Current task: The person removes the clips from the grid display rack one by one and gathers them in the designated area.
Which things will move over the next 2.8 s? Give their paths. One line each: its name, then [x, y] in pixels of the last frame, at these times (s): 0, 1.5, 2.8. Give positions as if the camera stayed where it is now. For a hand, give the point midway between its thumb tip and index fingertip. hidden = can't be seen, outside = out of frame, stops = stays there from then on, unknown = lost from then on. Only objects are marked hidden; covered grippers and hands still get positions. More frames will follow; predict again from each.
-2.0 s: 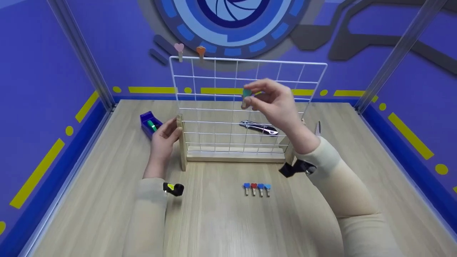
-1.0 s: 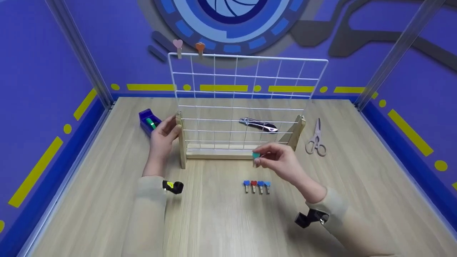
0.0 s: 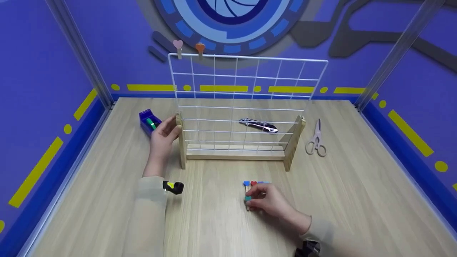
right hand: [249, 202] [252, 175] [221, 54]

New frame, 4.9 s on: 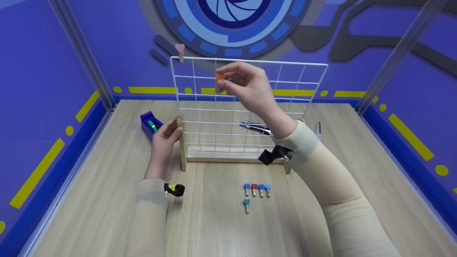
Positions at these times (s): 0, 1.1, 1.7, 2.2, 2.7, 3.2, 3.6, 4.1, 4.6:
orange heart clip: [219, 81] [257, 156] [258, 193] [255, 205] stops
right hand: [220, 80] [258, 156] [258, 193] [257, 205] [255, 205] [258, 201] [258, 186] [254, 149] [232, 98]

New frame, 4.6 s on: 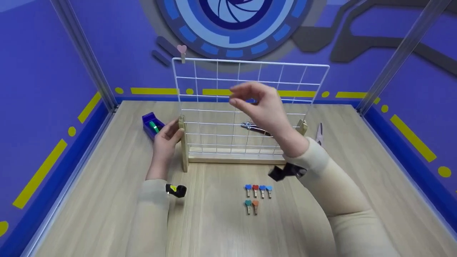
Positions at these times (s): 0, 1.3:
right hand: [233, 99] [183, 52]

